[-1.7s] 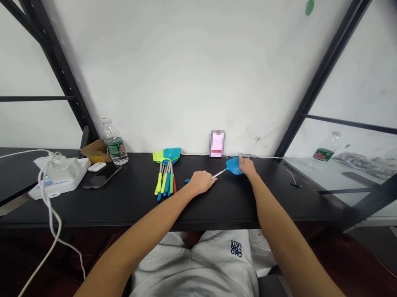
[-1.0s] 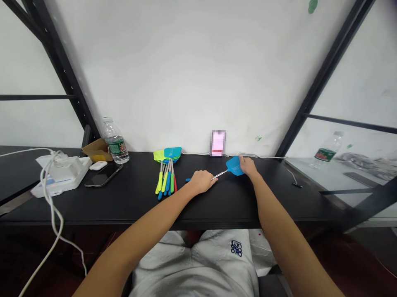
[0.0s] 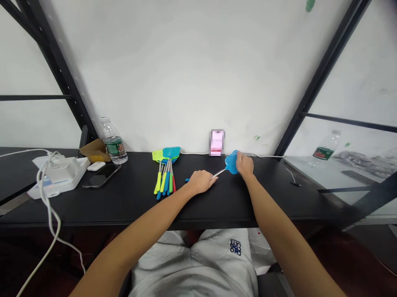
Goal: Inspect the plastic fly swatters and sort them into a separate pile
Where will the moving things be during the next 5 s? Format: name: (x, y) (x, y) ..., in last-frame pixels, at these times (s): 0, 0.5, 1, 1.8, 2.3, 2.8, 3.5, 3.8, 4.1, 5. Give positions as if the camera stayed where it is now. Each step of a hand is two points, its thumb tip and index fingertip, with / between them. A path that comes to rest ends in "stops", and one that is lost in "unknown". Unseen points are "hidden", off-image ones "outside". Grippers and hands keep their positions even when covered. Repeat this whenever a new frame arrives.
blue telescopic fly swatter: (231, 163) (232, 160) (232, 160) (232, 161) (231, 162) (229, 163) (227, 160) (225, 149) (231, 144) (248, 143)
left hand: (218, 177)/(210, 183) (220, 177)/(212, 183) (220, 177)/(212, 182) (221, 177)/(212, 183) (220, 177)/(212, 183) (219, 178)/(211, 183) (220, 176)/(212, 182) (216, 169)/(210, 176) (217, 167)/(213, 176) (212, 166)/(209, 174)
right hand: (239, 152)/(237, 159) (241, 150)/(239, 152) (241, 151)/(239, 151) (240, 152)/(238, 152) (240, 151)/(238, 155) (237, 152)/(237, 158) (235, 152)/(237, 155) (236, 148)/(240, 148) (222, 151)/(219, 161) (236, 148)/(227, 153)

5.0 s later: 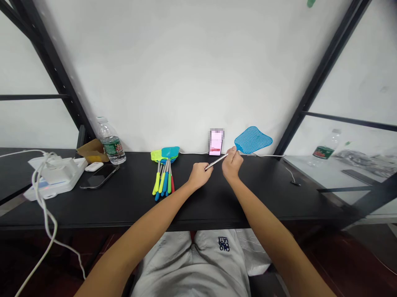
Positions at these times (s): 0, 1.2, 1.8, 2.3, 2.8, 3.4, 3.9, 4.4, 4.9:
blue telescopic fly swatter: (247, 144) (249, 145) (247, 142) (234, 140) (234, 142) (228, 146) (229, 150) stops
left hand: (211, 166)/(207, 175) (206, 163)/(203, 168) (212, 167)/(208, 172) (216, 166)/(210, 171) (218, 167)/(213, 173) (217, 168)/(214, 174) (216, 172)/(214, 177) stops
right hand: (235, 148)/(226, 153) (234, 148)/(225, 155) (232, 148)/(224, 156) (222, 150)/(219, 158) (224, 149)/(220, 159) (221, 150)/(219, 160) (221, 153)/(222, 160) (222, 152)/(223, 160) (219, 154)/(227, 161)

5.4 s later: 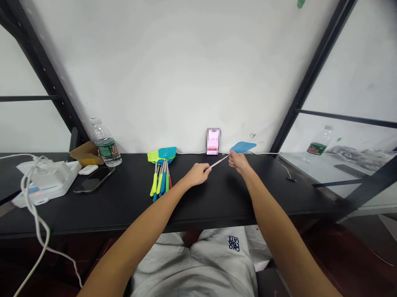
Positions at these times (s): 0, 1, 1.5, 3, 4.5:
blue telescopic fly swatter: (239, 148) (248, 151) (246, 151) (219, 145) (237, 161)
right hand: (229, 149)/(236, 157) (239, 152)/(242, 156) (239, 151)/(242, 155) (220, 151)/(222, 159) (240, 170)/(245, 168)

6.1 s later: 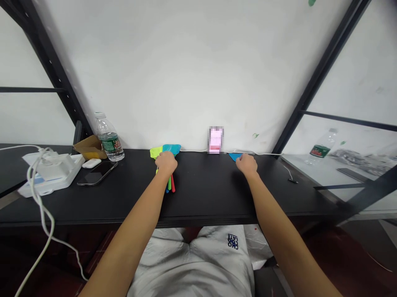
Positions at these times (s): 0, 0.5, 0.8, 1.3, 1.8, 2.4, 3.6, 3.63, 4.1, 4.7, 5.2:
blue telescopic fly swatter: (171, 151) (186, 148) (196, 146) (217, 162) stops
right hand: (239, 159)/(240, 160) (232, 159)/(232, 162) (225, 158)/(227, 163) (231, 155)/(228, 159) unknown

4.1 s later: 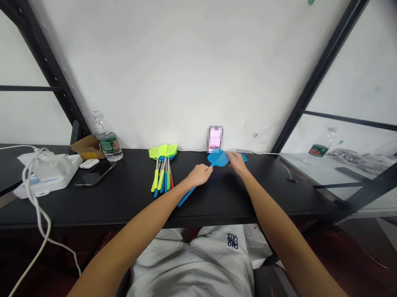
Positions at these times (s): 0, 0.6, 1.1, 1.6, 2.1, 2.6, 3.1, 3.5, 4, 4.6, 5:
left hand: (213, 167)/(208, 179) (213, 170)/(211, 178) (213, 170)/(210, 178) (213, 169)/(210, 177) (215, 168)/(212, 176) (218, 164)/(212, 171) (217, 164)/(215, 172) (213, 171)/(211, 178) (215, 170)/(212, 177) (215, 169)/(216, 174) (212, 169)/(215, 172)

